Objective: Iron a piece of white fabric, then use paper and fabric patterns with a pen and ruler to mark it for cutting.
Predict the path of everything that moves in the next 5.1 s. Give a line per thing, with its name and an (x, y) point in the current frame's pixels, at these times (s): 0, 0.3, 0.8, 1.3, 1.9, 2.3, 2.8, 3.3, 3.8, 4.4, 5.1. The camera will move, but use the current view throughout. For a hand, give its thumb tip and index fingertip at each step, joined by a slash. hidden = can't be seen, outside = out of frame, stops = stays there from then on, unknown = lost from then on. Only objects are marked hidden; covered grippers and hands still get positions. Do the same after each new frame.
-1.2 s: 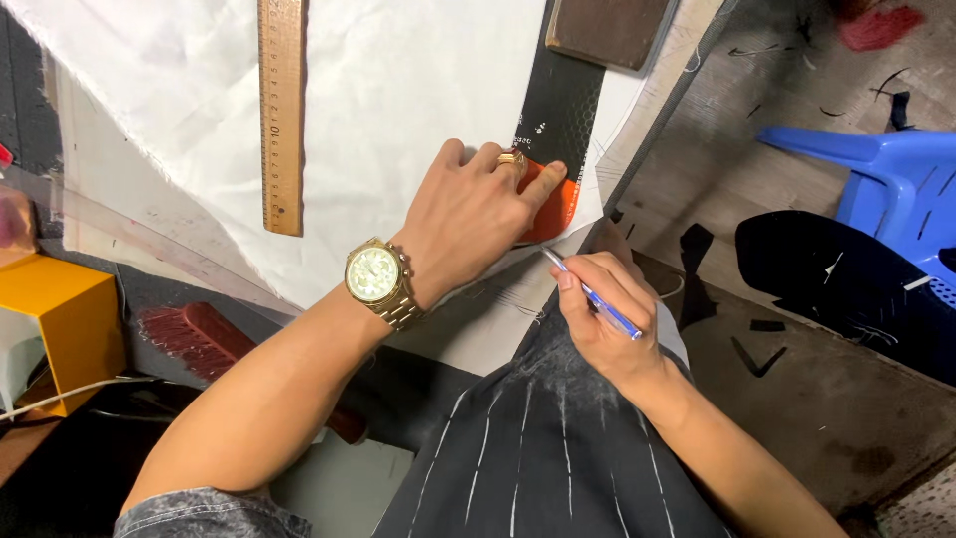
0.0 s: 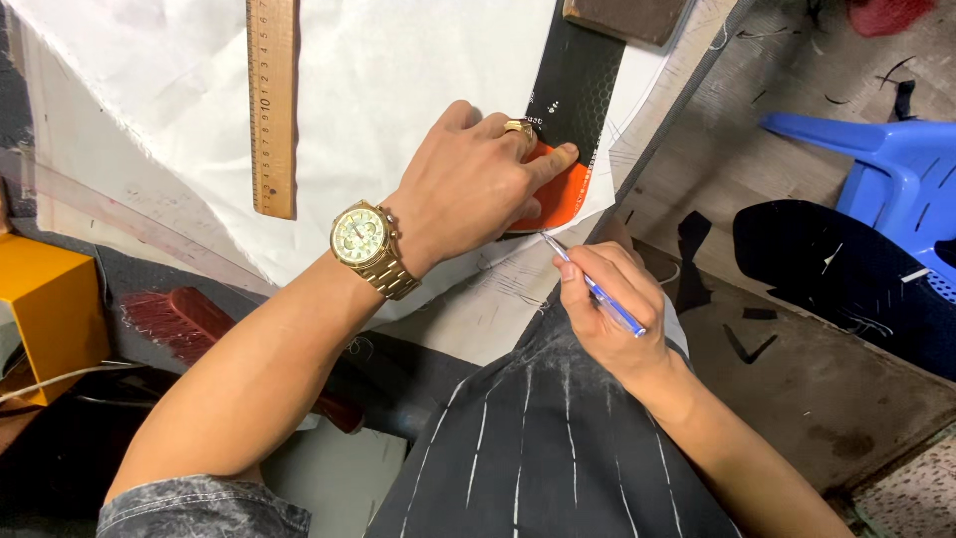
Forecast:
blue and silver pen: (595, 287) (607, 290) (592, 284) (666, 226) (713, 83) (709, 73) (693, 80) (695, 106) (639, 199) (635, 211) (565, 289)
black and orange pattern template: (569, 112) (567, 110) (569, 112) (567, 101) (573, 80) stops
left hand: (529, 211)/(566, 160) (529, 209)/(565, 160) (539, 191)/(565, 145) (530, 195)/(557, 158) (537, 179)/(559, 157) stops
right hand: (570, 260)/(564, 262) (576, 261)/(565, 267) (572, 258)/(562, 266) (633, 192)/(613, 206) (671, 55)/(661, 69) (672, 43)/(655, 56) (662, 58)/(650, 58) (656, 82)/(638, 90) (601, 186)/(603, 176) (595, 208)/(589, 194) (544, 274)/(548, 261)

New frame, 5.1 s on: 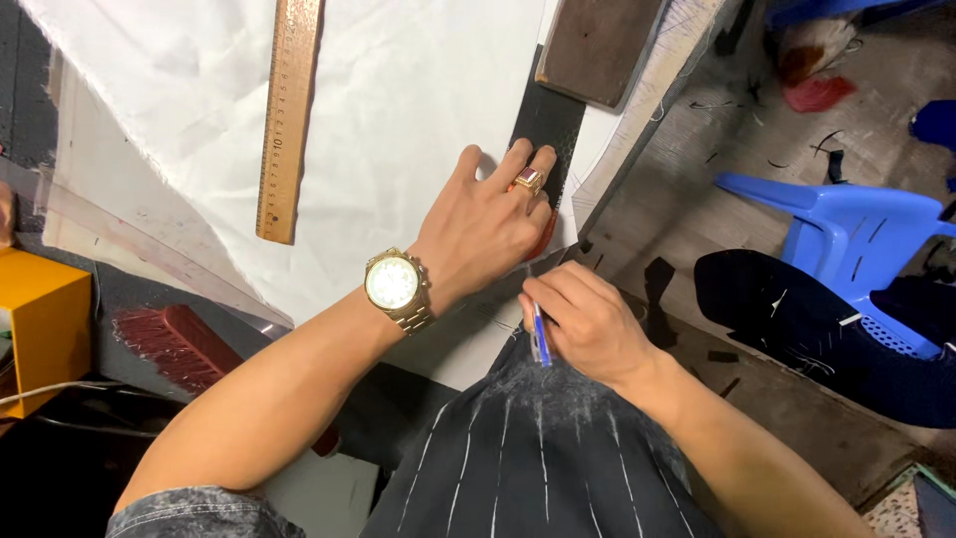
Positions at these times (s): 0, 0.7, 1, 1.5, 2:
blue and silver pen: (536, 317) (607, 296) (656, 67) outside outside
black and orange pattern template: (545, 138) (544, 135) (535, 130) (503, 235) (179, 116)
dark brown rectangular weight: (600, 37) (600, 37) (600, 37) outside outside
left hand: (516, 219)/(533, 205) (519, 220)/(531, 203) (547, 202)/(547, 181) (554, 283)/(514, 253) (249, 189)/(206, 147)
right hand: (518, 303)/(521, 291) (568, 274)/(555, 271) (638, 74)/(632, 55) outside outside

